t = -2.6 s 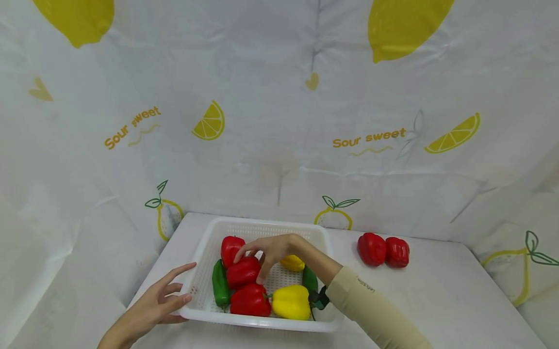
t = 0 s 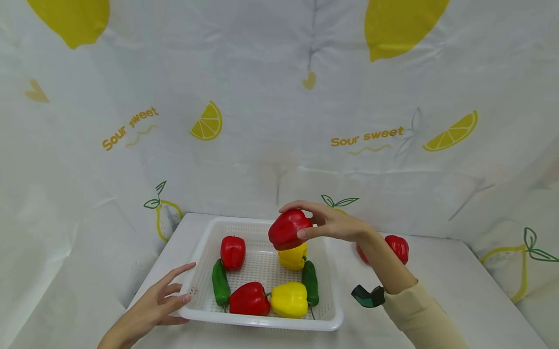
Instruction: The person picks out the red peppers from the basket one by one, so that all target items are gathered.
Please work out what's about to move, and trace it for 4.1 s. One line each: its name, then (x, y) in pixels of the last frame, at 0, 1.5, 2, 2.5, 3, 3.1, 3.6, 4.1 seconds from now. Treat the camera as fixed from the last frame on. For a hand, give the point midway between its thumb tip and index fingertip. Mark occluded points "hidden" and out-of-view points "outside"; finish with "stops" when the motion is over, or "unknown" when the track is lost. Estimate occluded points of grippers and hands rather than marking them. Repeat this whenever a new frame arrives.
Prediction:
red bell pepper: (289, 230) (339, 224) (364, 226) (397, 228) (418, 236) (422, 238) (427, 249) (423, 253)
right hand: (295, 227) (344, 219) (364, 225) (401, 227) (422, 234) (423, 236) (427, 244) (424, 248)

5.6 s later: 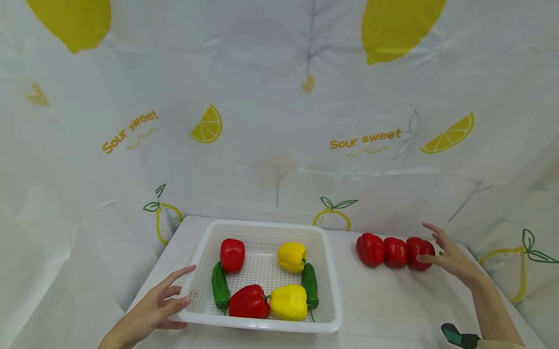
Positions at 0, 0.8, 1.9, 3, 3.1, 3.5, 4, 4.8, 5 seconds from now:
red bell pepper: (232, 255) (232, 255) (232, 255) (232, 255) (232, 255) (232, 255) (232, 256) (236, 266) (238, 268)
right hand: (429, 240) (382, 224) (306, 223) (257, 232) (253, 236) (244, 247) (239, 255) (242, 268) (241, 270)

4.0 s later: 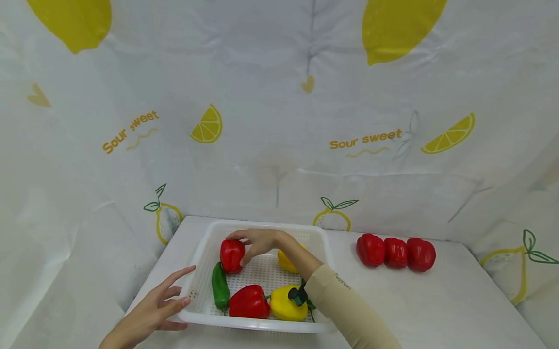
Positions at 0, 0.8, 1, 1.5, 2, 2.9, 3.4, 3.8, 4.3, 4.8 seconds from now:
red bell pepper: (232, 256) (236, 266) (238, 268) (246, 268) (254, 271) (252, 253) (265, 239) (279, 235) (295, 233) (318, 235)
right hand: (239, 255) (242, 268) (241, 270) (249, 268) (255, 272) (253, 251) (265, 234) (280, 229) (298, 235) (320, 237)

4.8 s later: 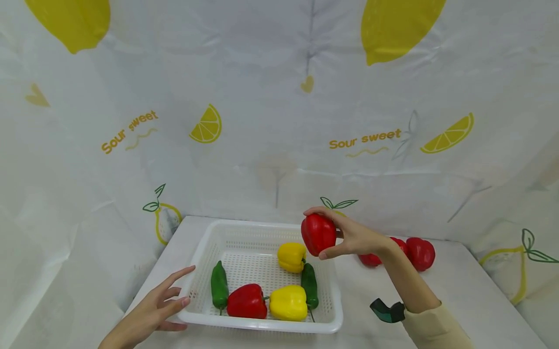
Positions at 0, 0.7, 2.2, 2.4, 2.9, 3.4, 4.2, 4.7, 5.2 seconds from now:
red bell pepper: (318, 235) (351, 244) (377, 281) stops
right hand: (319, 237) (352, 246) (380, 282) (380, 281) (379, 280) (379, 279) (383, 265) (357, 259) (325, 255)

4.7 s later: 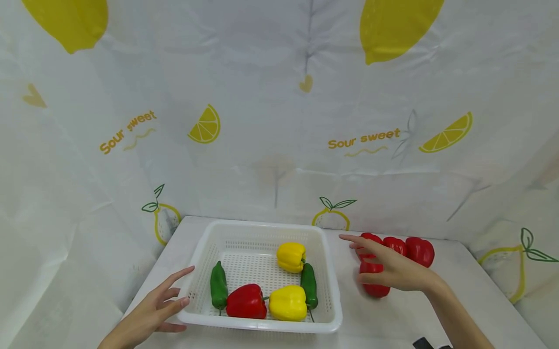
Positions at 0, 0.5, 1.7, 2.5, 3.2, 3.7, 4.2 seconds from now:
red bell pepper: (246, 302) (246, 302) (246, 302) (246, 302) (247, 303) (248, 302) (246, 284)
right hand: (357, 259) (325, 255) (258, 264) (246, 295) (250, 304) (249, 303) (248, 285)

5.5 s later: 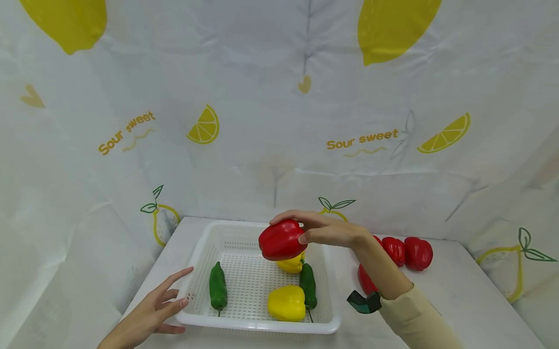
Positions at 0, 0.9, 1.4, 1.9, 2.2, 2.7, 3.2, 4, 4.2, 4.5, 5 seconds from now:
red bell pepper: (282, 240) (315, 242) (332, 244) (354, 239) (368, 240) (390, 245) (400, 256) (409, 270) (408, 274) (407, 281) (404, 283)
right hand: (292, 235) (326, 235) (340, 241) (366, 235) (379, 234) (400, 238) (407, 245) (411, 268) (412, 272) (410, 279) (408, 279)

